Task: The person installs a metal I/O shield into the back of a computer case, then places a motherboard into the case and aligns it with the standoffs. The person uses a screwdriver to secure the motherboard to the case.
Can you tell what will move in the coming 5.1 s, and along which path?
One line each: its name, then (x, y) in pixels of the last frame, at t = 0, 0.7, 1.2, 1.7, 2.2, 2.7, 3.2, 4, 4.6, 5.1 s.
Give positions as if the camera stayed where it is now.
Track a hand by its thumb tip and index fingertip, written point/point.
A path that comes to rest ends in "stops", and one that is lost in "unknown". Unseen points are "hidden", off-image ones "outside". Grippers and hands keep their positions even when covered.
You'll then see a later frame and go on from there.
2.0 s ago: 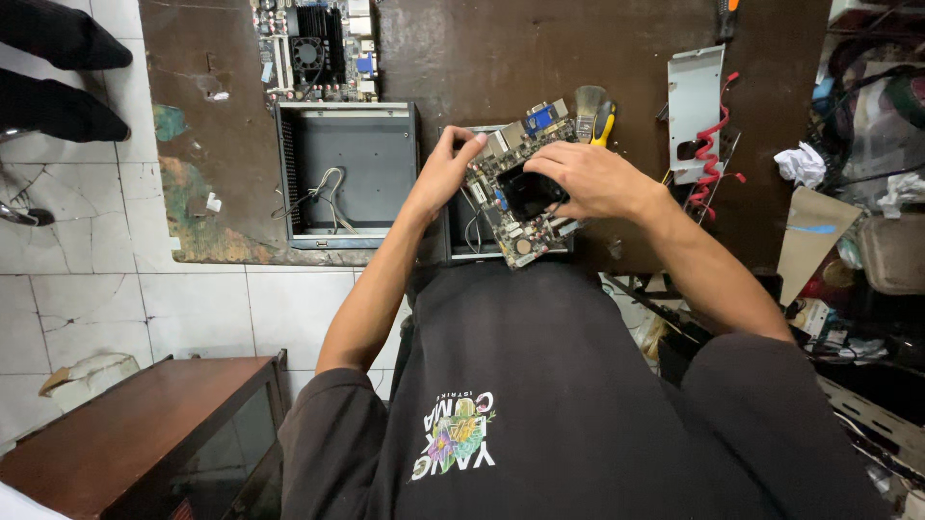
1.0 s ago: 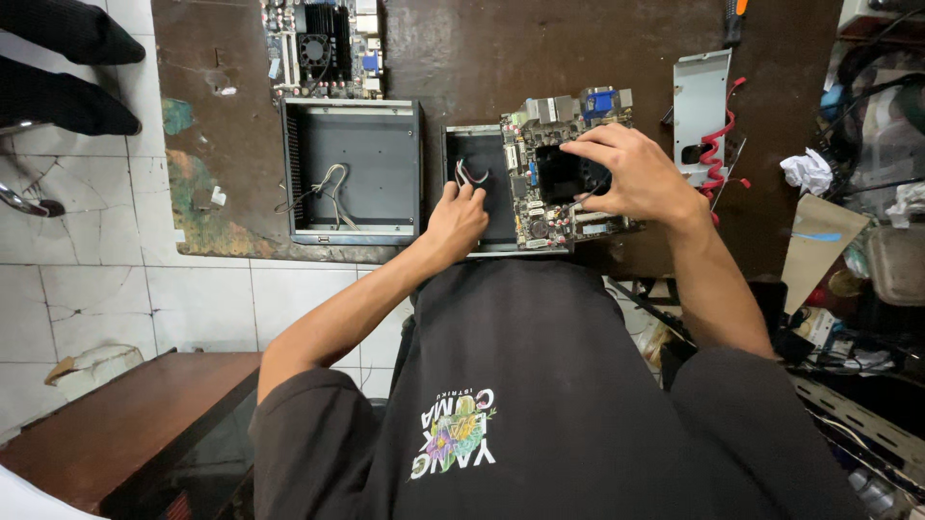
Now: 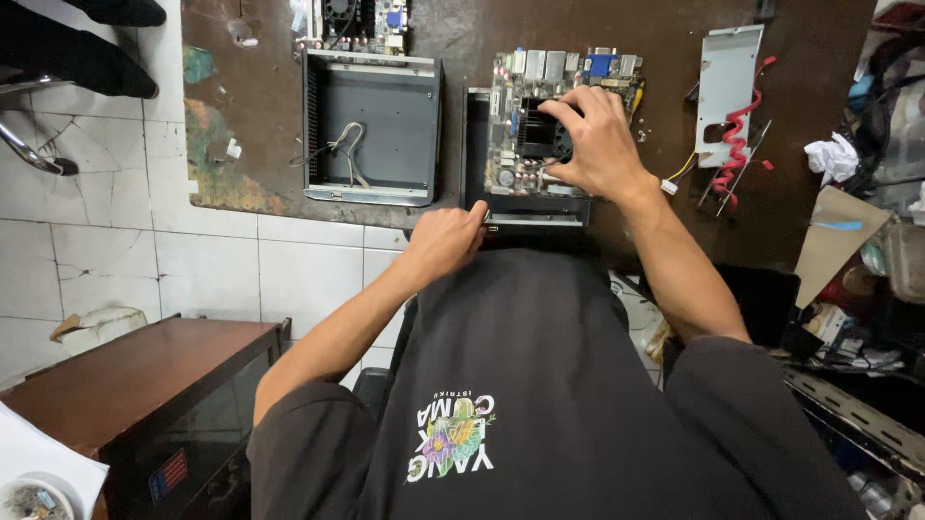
motherboard with black fan: (559, 124) (533, 144) (528, 145) (532, 148) (531, 153) (527, 156) (529, 153) stops
bundle of thin case wires: hidden (479, 235) (474, 220) (473, 216) (469, 221) (479, 181) stops
left hand: (479, 228)/(469, 222) (488, 257)/(482, 262) (474, 233)/(461, 253) (462, 229)/(462, 198) (473, 229)/(463, 178) (499, 198)/(510, 158) (487, 192)/(478, 188) (484, 162)/(474, 120) (483, 161)/(475, 112) (483, 160)/(474, 112)
right hand: (549, 165)/(543, 108) (530, 172)/(523, 131) (528, 179)/(519, 131) (526, 183)/(517, 132) (525, 190)/(512, 143) (516, 192)/(511, 145) (523, 189)/(509, 144) (521, 186)/(511, 135) stops

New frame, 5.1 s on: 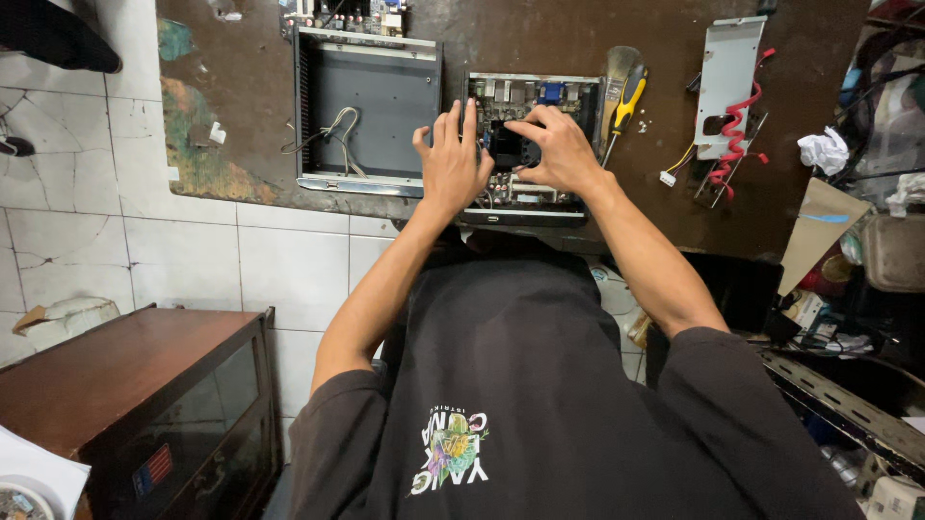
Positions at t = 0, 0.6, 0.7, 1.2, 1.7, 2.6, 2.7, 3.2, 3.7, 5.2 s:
left hand: (480, 151)/(472, 101) (493, 135)/(481, 88) (488, 115)/(479, 59) (477, 78)/(479, 82) (482, 108)/(478, 84) (480, 97)/(484, 82) (485, 97)/(485, 80) (488, 94)/(493, 78) (489, 94)/(491, 77) (473, 86)/(486, 83)
right hand: (519, 173)/(508, 127) (518, 172)/(503, 122) (521, 174)/(508, 120) (533, 110)/(526, 60) (521, 108)/(518, 75) (517, 139)/(525, 110) (515, 183)/(514, 130) (522, 175)/(516, 123) (524, 174)/(517, 123) (525, 174)/(511, 117)

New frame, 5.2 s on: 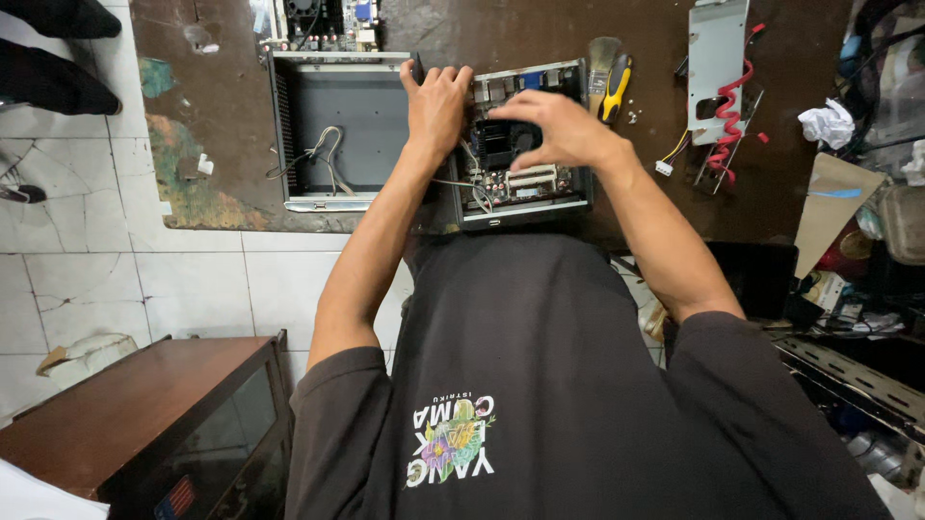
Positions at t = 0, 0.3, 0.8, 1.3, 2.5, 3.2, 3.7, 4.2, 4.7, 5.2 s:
yellow and black screwdriver: (613, 100) (613, 100) (613, 100) (613, 100) (609, 98) (683, 88) (661, 107) (653, 101) (689, 85) (644, 44)
left hand: (452, 90)/(464, 86) (457, 87)/(464, 85) (454, 85)/(463, 77) (496, 106)/(492, 79) (603, 107)/(597, 55) (614, 96)/(633, 85) (621, 87)/(634, 79) (627, 89)/(633, 80) (644, 92)/(646, 83) (574, 123)/(580, 120)
right hand: (510, 174)/(490, 117) (503, 111)/(501, 62) (495, 98)/(508, 67) (505, 100)/(509, 65) (610, 89)/(631, 65) (662, 75)/(683, 73) (649, 94)/(661, 87) (642, 94)/(652, 85) (681, 71)/(692, 63) (650, 30)/(665, 3)

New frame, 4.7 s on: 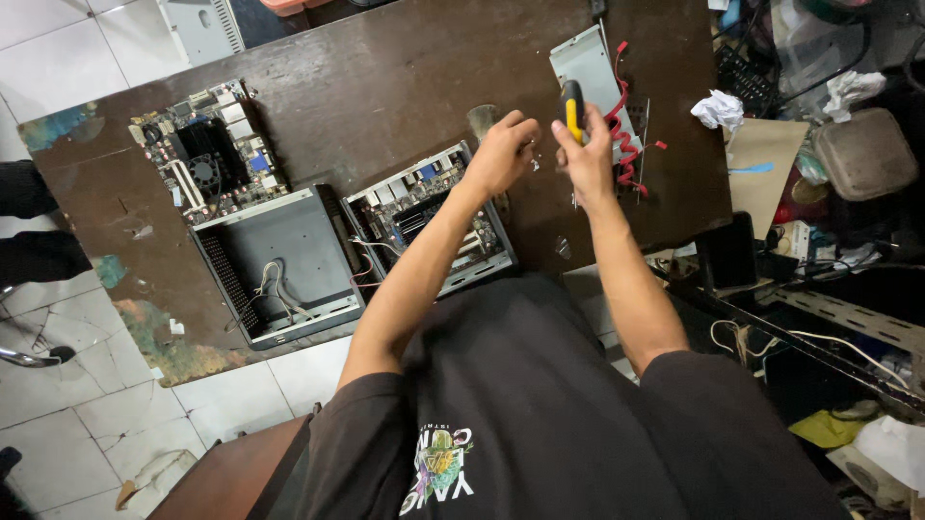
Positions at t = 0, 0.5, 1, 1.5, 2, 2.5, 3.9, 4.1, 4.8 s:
yellow and black screwdriver: (574, 126) (493, 143) (419, 188) (421, 197) (426, 205) (425, 206) (440, 195) (449, 190) (453, 186)
small silver screw: hidden (476, 209) (412, 235) (412, 235) (419, 234) (419, 234) hidden hidden hidden
left hand: (534, 148)/(531, 142) (470, 211)/(472, 210) (410, 240)/(398, 221) (414, 240)/(405, 229) (419, 240)/(410, 225) (420, 240)/(407, 220) (425, 240)/(419, 223) (439, 245)/(437, 233) (434, 238)/(429, 226)
right hand: (558, 123)/(567, 110) (490, 141)/(499, 107) (417, 192)/(426, 154) (421, 204)/(429, 164) (419, 218)/(435, 183) (420, 214)/(434, 179) (440, 203)/(449, 162) (447, 199)/(457, 158) (448, 195)/(460, 150)

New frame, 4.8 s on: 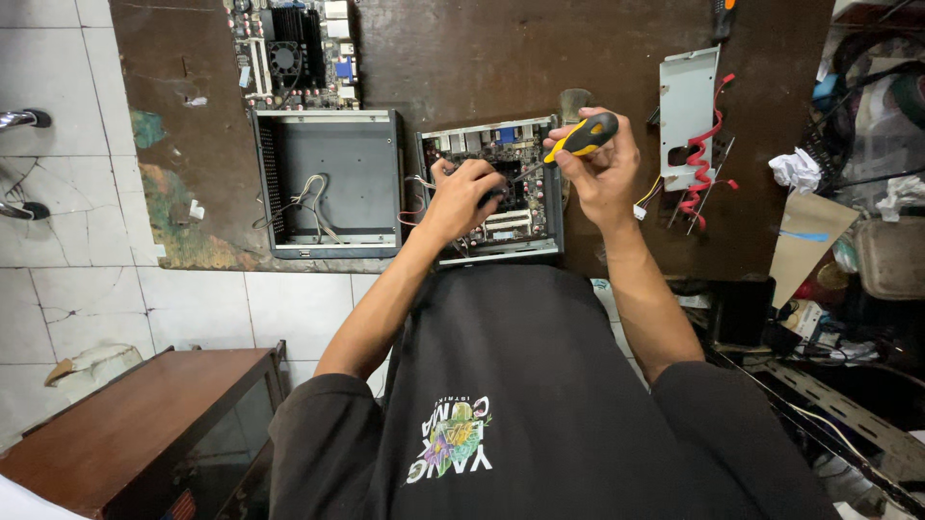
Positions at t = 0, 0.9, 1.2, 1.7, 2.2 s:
yellow and black screwdriver: (568, 144) (629, 147) (614, 150) (596, 127) (586, 155)
left hand: (496, 201)/(498, 187) (538, 237)/(542, 237) (541, 232)/(538, 237) (535, 230)/(543, 234) (542, 223)/(545, 223)
right hand: (554, 153)/(581, 113) (634, 138)/(662, 113) (612, 142)/(637, 118) (586, 122)/(597, 96) (574, 157)/(597, 120)

